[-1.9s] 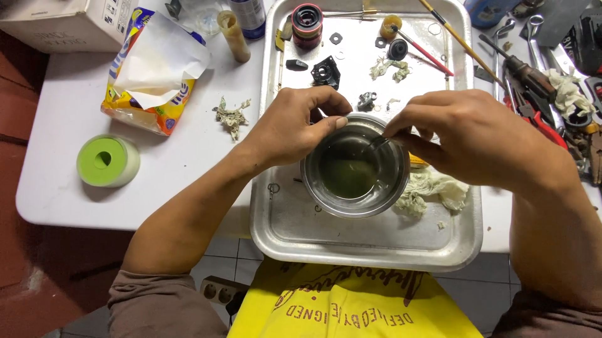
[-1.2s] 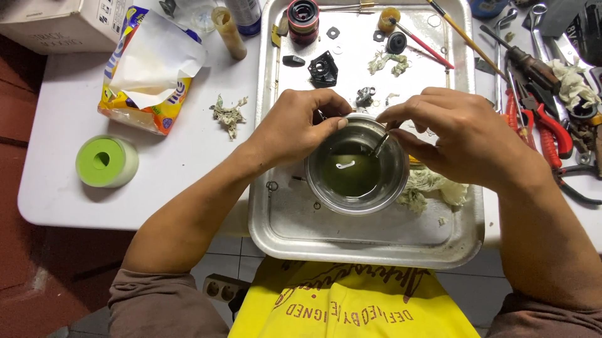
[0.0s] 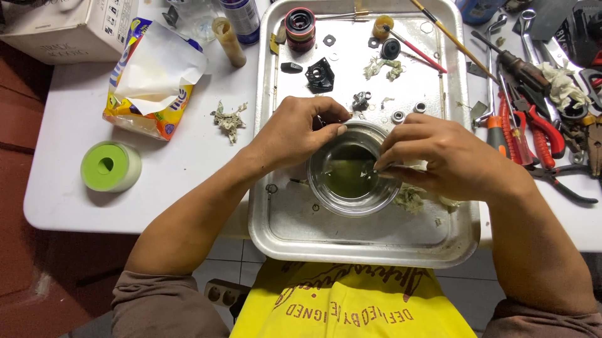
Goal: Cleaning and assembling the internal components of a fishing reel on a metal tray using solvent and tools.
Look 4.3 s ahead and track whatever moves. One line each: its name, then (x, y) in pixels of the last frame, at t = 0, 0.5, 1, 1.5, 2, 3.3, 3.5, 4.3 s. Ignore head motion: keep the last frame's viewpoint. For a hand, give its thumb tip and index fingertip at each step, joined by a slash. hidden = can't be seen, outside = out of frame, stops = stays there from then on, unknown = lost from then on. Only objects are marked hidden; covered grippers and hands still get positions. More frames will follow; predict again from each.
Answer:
metal tweezers: (378, 170) (374, 177) (381, 169) (405, 147) (404, 147) (350, 183) (349, 182) (337, 178)
right hand: (390, 179)/(380, 169) (385, 180)/(374, 171) (394, 172)/(387, 163) (413, 150)/(413, 134) (406, 155)/(402, 127) (366, 193)/(352, 182) (365, 193)/(351, 181) (356, 193)/(341, 182)

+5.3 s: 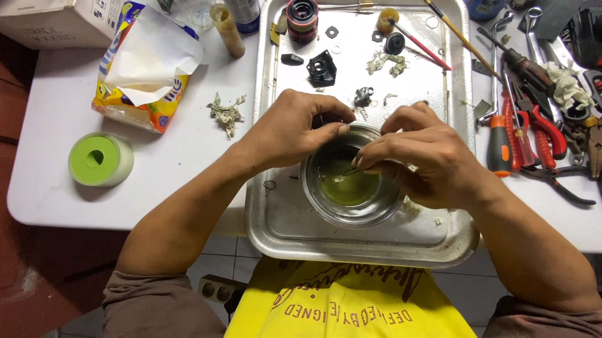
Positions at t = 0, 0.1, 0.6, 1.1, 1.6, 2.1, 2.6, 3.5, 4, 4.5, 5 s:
metal tweezers: (354, 170) (360, 161) (508, 29) (495, 54) (483, 64) (369, 159) (355, 163) (355, 151) (355, 143) (485, 61) (491, 61)
right hand: (372, 168)/(363, 163) (383, 157)/(374, 156) (515, 25)/(513, 15) (497, 50)/(497, 38) (489, 55)/(496, 55) (374, 164)/(374, 148) (365, 174)/(360, 162) (346, 165)/(344, 155) (364, 150)/(365, 136) (492, 62)/(498, 53) (487, 64)/(496, 54)

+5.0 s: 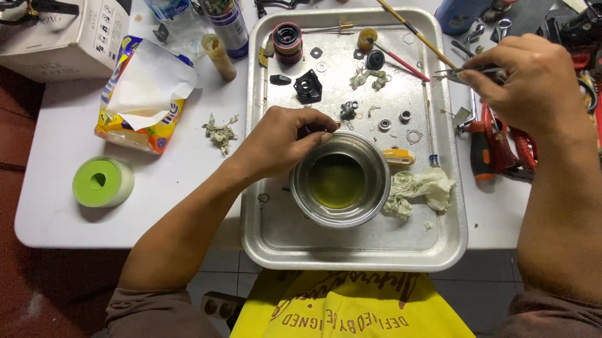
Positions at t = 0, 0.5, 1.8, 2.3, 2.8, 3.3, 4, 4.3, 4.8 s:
round steel bowl: (340, 178) (308, 154) (308, 151) (306, 141) (309, 139) (329, 164) (348, 187) (347, 190) (346, 194)
metal tweezers: (461, 72) (416, 104) (398, 110) stops
yellow utility knife: (398, 157) (398, 157) hidden hidden (372, 158) (383, 154) (392, 158) stops
small metal bearing: hidden hidden hidden hidden hidden hidden (382, 136) (387, 138) (357, 150)
left hand: (328, 138)/(337, 126) (294, 111)/(303, 100) (291, 106)/(301, 95) (286, 97)/(295, 86) (287, 96)/(292, 85) (311, 123)/(321, 112) (335, 149)/(342, 138) (330, 155)/(336, 146) (350, 162)/(357, 145)
right hand: (462, 75)/(469, 65) (413, 111)/(422, 96) (348, 145)/(347, 137) (352, 150)/(353, 138) (376, 174)/(357, 151) (385, 174)/(368, 157) (390, 148)/(385, 133) (395, 149)/(388, 134) (365, 160)/(363, 143)

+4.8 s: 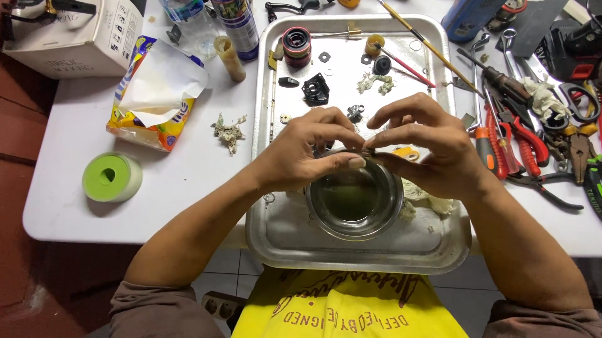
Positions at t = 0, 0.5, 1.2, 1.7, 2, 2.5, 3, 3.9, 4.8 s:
large crumpled stained tissue: (427, 199) (427, 199) (437, 151) (338, 143) (347, 140) (361, 150) (359, 153) (356, 145) (358, 143)
left hand: (359, 163)/(365, 146) (360, 157)/(363, 151) (360, 159)/(364, 145) (345, 135)/(348, 122) (347, 145)/(343, 102) (353, 150)/(350, 123) (356, 146)/(363, 123) (352, 139)/(361, 120) (345, 148)/(360, 134)
right hand: (373, 161)/(371, 144) (389, 169)/(389, 126) (454, 138)/(469, 128) (355, 143)/(366, 115) (367, 137)/(365, 119) (365, 124)/(361, 124) (362, 130)/(362, 129) (365, 125)/(361, 135) (381, 146)/(368, 136)

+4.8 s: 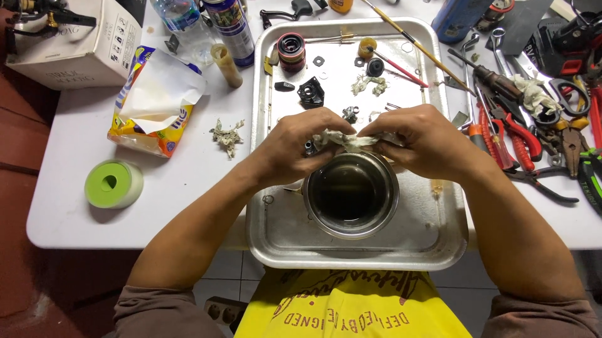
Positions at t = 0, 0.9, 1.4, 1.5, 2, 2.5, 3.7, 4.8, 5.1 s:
large crumpled stained tissue: (352, 142) (354, 151) (358, 139) (356, 142) (357, 143) (357, 144) (337, 149) (316, 116) (314, 119)
left hand: (340, 147)/(354, 134) (324, 147)/(355, 142) (346, 146)/(345, 145) (347, 146)/(348, 147) (337, 152)/(351, 121) (340, 137)/(347, 116) (343, 138)/(329, 115) (305, 103)/(308, 93) (304, 102)/(307, 92)
right hand: (376, 144)/(363, 136) (369, 151)/(377, 153) (362, 154)/(360, 129) (359, 153)/(357, 138) (360, 157)/(355, 132) (368, 151)/(357, 122) (347, 152)/(349, 138) (380, 124)/(388, 114) (376, 130)/(373, 117)

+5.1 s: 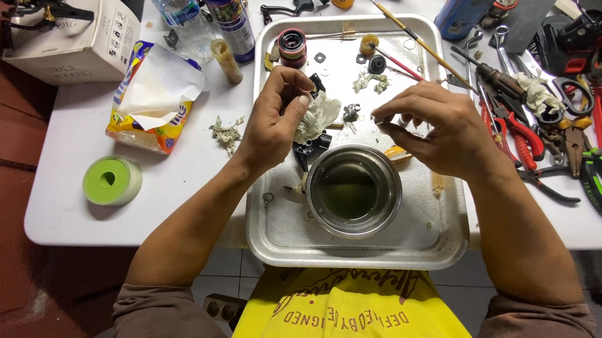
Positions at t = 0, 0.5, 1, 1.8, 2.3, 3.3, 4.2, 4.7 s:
large crumpled stained tissue: (316, 116) (316, 115) (316, 118) (317, 120) (317, 120) (319, 115) (317, 167) (326, 166)
small metal bearing: (379, 120) (412, 107) hidden hidden hidden hidden hidden hidden
small metal bushing: hidden (403, 120) (403, 120) (402, 120) (403, 121) (403, 121) (339, 123) (348, 120)
left hand: (305, 99)/(309, 89) (304, 98)/(308, 89) (308, 101)/(311, 90) (309, 103)/(312, 91) (309, 103)/(312, 91) (302, 103)/(316, 98) (337, 135)/(347, 127) (343, 132)/(354, 125)
right hand: (379, 128)/(376, 116) (418, 114)/(411, 102) (410, 125)/(403, 111) (405, 129)/(404, 111) (411, 128)/(406, 114) (401, 131)/(404, 118) (352, 132)/(344, 116) (347, 134)/(353, 120)

